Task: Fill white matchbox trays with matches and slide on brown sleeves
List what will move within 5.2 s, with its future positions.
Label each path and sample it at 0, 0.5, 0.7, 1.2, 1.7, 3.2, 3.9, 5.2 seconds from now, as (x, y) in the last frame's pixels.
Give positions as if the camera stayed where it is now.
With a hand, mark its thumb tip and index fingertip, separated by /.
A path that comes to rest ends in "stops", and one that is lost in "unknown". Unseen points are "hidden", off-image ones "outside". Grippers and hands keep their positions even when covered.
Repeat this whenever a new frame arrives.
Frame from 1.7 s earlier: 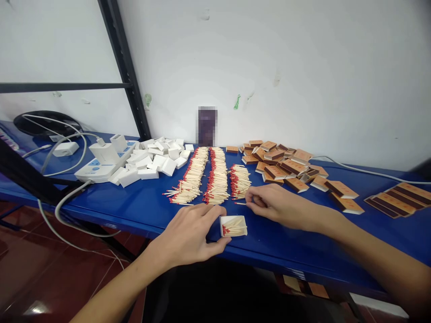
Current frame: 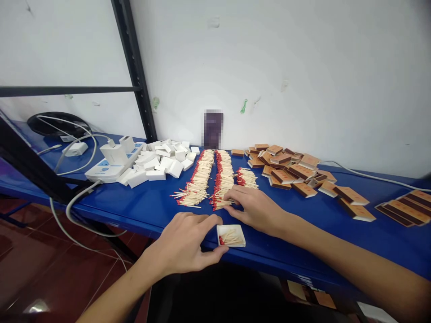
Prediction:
red-tipped wooden match: (223, 208) (226, 210) (231, 225) (228, 221) (228, 220) hidden hidden hidden
red-tipped wooden match: hidden hidden hidden hidden hidden (225, 211) (229, 233) hidden
left hand: (222, 246)/(217, 230) (222, 244)/(218, 228) (223, 247)/(219, 226) (222, 231)/(225, 213) (219, 222)/(224, 218) (226, 252)/(223, 234) (225, 247)/(224, 226) (225, 256)/(231, 239)
right hand: (227, 206)/(226, 205) (231, 210)/(234, 211) (235, 229)/(239, 229) (234, 221)/(233, 225) (231, 223)/(230, 228) (229, 211)/(231, 215) (243, 238)/(245, 240) (231, 215)/(233, 219)

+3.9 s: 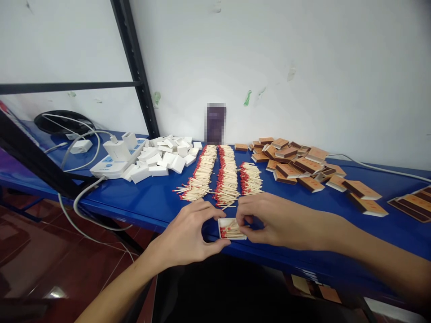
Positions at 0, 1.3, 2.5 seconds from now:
left hand: (228, 241)/(227, 220) (228, 250)/(234, 233) (228, 245)/(226, 228)
right hand: (246, 232)/(249, 234) (234, 210)/(236, 214) (237, 209)/(240, 216)

